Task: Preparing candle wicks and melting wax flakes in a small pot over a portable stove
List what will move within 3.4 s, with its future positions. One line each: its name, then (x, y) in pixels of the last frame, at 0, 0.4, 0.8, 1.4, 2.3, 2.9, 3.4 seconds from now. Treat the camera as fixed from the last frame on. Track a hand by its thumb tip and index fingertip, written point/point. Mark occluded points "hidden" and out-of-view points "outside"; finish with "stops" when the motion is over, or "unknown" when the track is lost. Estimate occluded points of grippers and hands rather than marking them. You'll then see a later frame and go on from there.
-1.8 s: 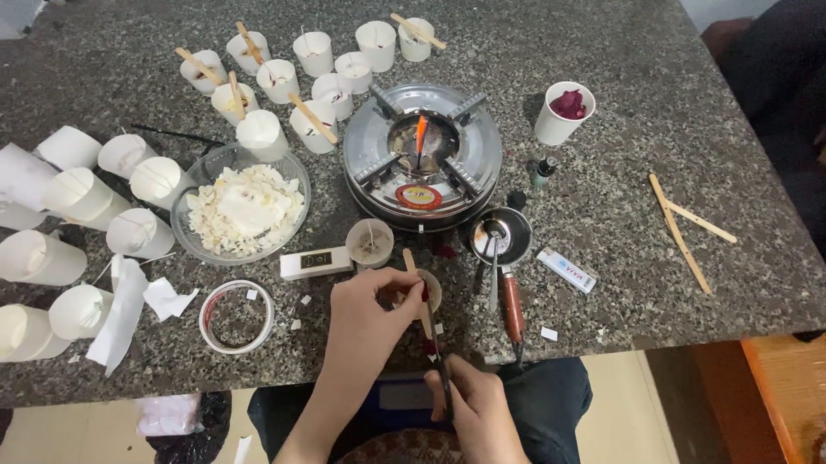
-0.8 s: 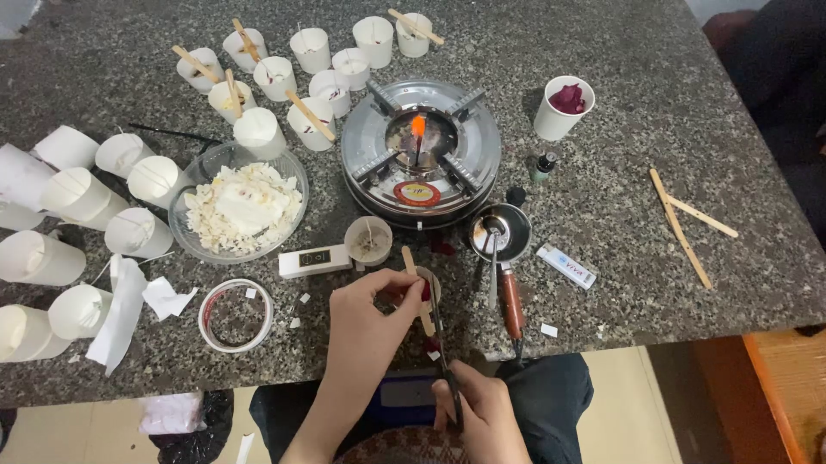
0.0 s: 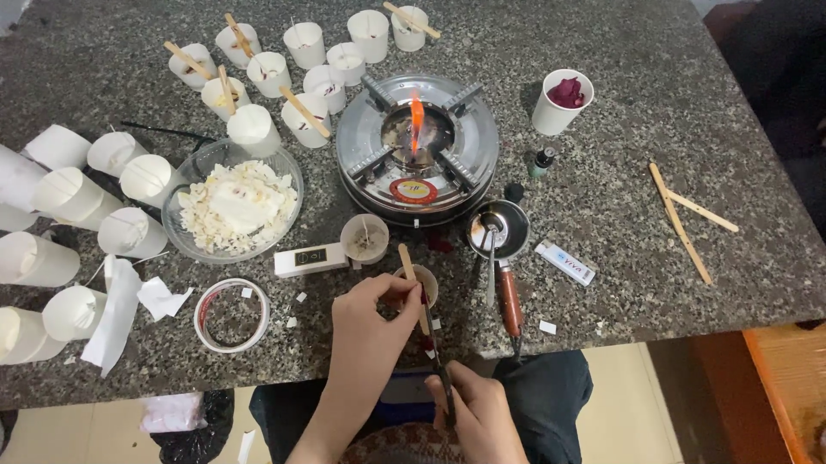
black-handled scissors: (439, 358) (440, 351) (520, 351) (618, 132) (627, 200) (624, 214) (623, 224)
paper cup of wax with petals and a stick: (417, 287) (417, 287) (417, 287) (417, 287) (410, 289) (393, 290) (314, 210)
left hand: (416, 292)/(420, 296) (402, 289)/(407, 289) (455, 356)/(453, 353) (416, 322)/(418, 316) (426, 319)/(393, 275) (409, 323)/(378, 275) (339, 237)/(333, 196)
right hand: (427, 369)/(446, 406) (439, 351)/(441, 399) (481, 394)/(481, 383) (619, 118)/(589, 135) (628, 212)/(648, 212) (633, 240)/(639, 236) (634, 261)/(658, 238)

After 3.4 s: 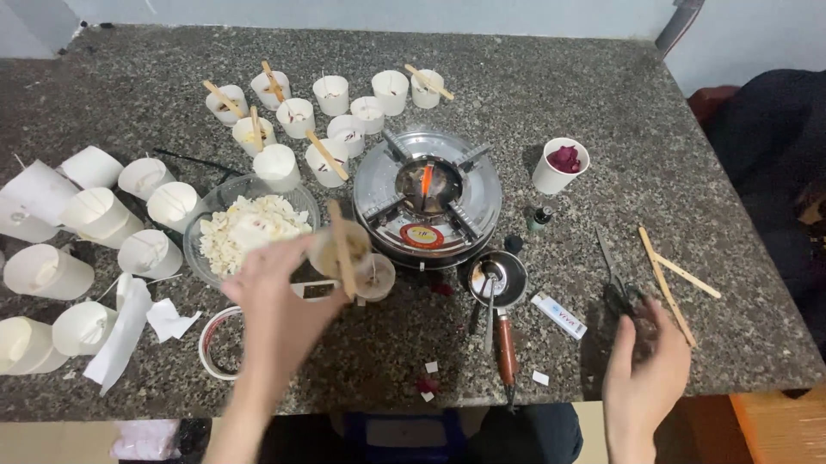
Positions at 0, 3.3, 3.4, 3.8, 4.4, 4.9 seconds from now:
paper cup of wax with petals and a stick: (341, 251) (312, 66) stops
wooden craft stick: (328, 156) (309, 145) (294, 143) (433, 198) (662, 288) (672, 296)
left hand: (357, 275)/(357, 239) (284, 143)/(292, 126) (262, 140)/(274, 125) (337, 254)/(324, 254) (367, 353)/(371, 344) (199, 332)/(164, 317)
right hand: (629, 318)/(651, 298) (606, 334)/(637, 337) (606, 334)/(637, 335) (590, 354)/(611, 335) (671, 322)/(675, 310) (693, 315)/(713, 306)

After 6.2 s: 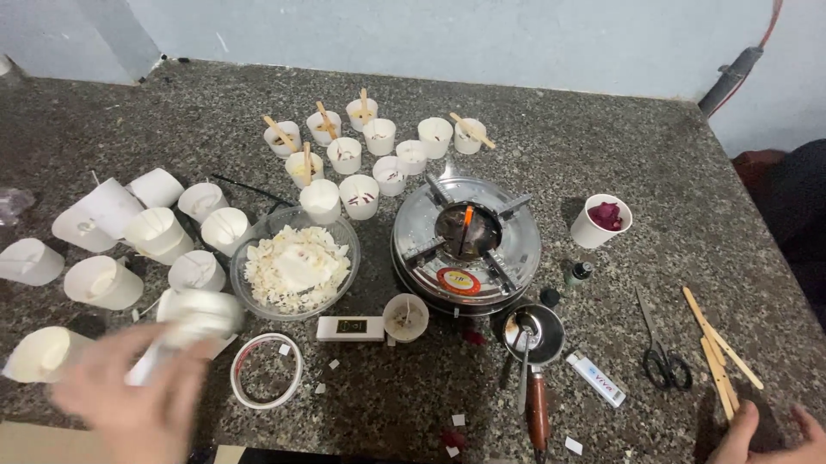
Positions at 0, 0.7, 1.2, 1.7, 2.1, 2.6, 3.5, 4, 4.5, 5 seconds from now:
empty paper cup with wick: (200, 320) (390, 386) (395, 390) stops
small steel pot with wooden handle: (532, 335) (532, 335) (532, 335) (532, 335) (532, 335) (530, 331) (542, 312) (489, 232) (468, 229) (470, 230)
metal spoon: (525, 356) (525, 356) (525, 356) (525, 356) (525, 356) (525, 356) (532, 342) (459, 237) (426, 227) (424, 232)
left hand: (217, 339)/(191, 330) (387, 409)/(391, 407) (404, 430)/(399, 404) (343, 425)/(349, 420) (74, 318)/(70, 317) (110, 316)/(61, 301) (560, 392)/(502, 389) (450, 251)/(448, 270) (392, 250)/(399, 251) (393, 254)/(398, 257)
right hand: (751, 404)/(796, 410) (395, 393)/(399, 376) (397, 380)/(403, 371) (367, 441)/(373, 421) (473, 419)/(477, 413) (536, 397)/(550, 389) (531, 397)/(533, 391) (485, 307)/(490, 308) (465, 284)/(478, 290) (457, 294)/(487, 298)

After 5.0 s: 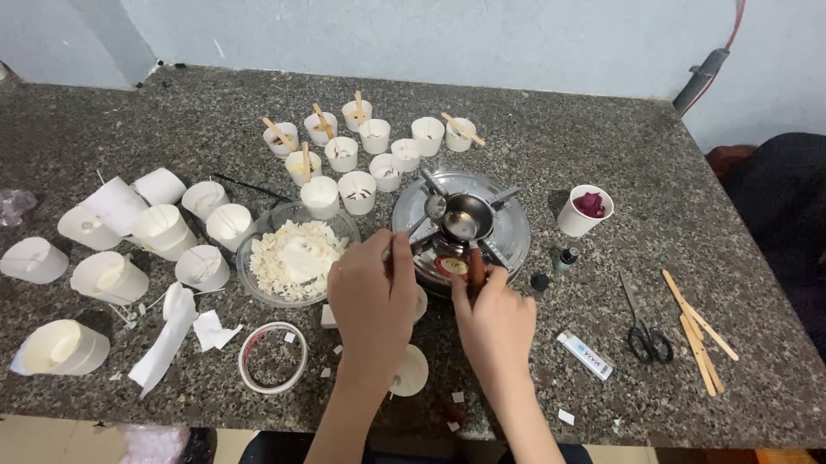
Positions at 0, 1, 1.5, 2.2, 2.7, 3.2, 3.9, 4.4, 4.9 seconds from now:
metal spoon: (425, 218) (427, 240) (327, 261) (325, 275) (317, 284) (310, 287) (312, 272) (323, 256) (469, 221)
left hand: (399, 234)/(402, 240) (389, 315)/(405, 329) (262, 253)/(275, 235) (296, 314)/(258, 263) (301, 312)/(266, 282) (301, 312)/(268, 281) (313, 316)/(276, 273) (313, 319)/(263, 269) (310, 318)/(263, 274)
right hand: (456, 278)/(484, 282) (414, 281)/(392, 298) (346, 260)/(356, 264) (350, 259)/(362, 284) (338, 269)/(350, 296) (324, 280)/(325, 304) (330, 262)/(325, 287) (348, 249)/(346, 269) (493, 213)/(496, 241)

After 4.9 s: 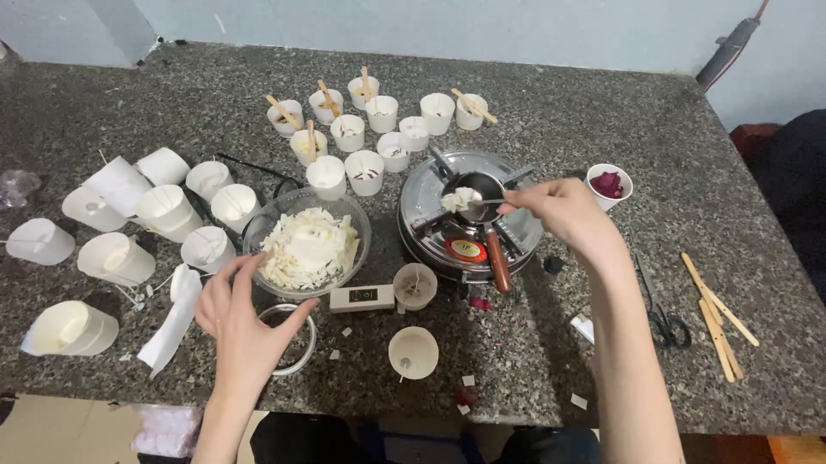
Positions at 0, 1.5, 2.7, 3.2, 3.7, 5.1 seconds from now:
small steel pot with wooden handle: (478, 197) (478, 197) (478, 197) (478, 197) (478, 197) (474, 177)
metal spoon: (480, 202) (478, 199) (320, 270) (322, 247) (460, 182) (501, 185)
left hand: (316, 303)/(267, 258) (328, 306)/(272, 254) (317, 310)/(282, 280) (317, 304)/(254, 258) (465, 326)/(452, 302) (452, 237)/(457, 259)
right hand: (505, 194)/(508, 224) (508, 207)/(499, 207) (328, 257)/(336, 261) (344, 236)/(341, 259) (491, 178)/(481, 193) (528, 183)/(530, 182)

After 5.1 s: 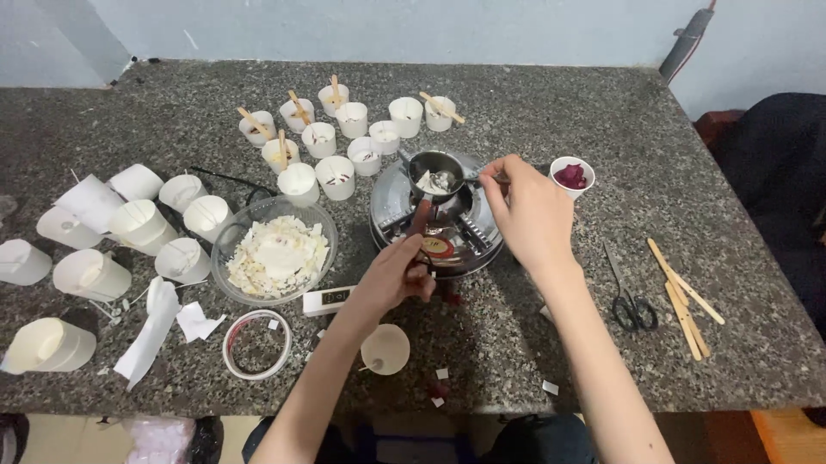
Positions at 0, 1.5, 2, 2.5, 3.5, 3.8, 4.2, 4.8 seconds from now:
metal spoon: (460, 182) (449, 189) (446, 197) (455, 188) (460, 172) stops
left hand: (419, 235)/(426, 256) (400, 245)/(421, 265) (403, 241)/(410, 266) (404, 236)/(413, 259) (398, 225)/(421, 233) (398, 222)/(411, 246) (400, 215)/(422, 236) (401, 224)/(414, 247)
right hand: (484, 178)/(488, 177) (473, 187)/(464, 191) (481, 187)/(472, 197) (497, 172)/(481, 183) (416, 294)/(448, 304) (430, 301)/(451, 292) (454, 293)/(450, 295) (455, 279)/(446, 283)

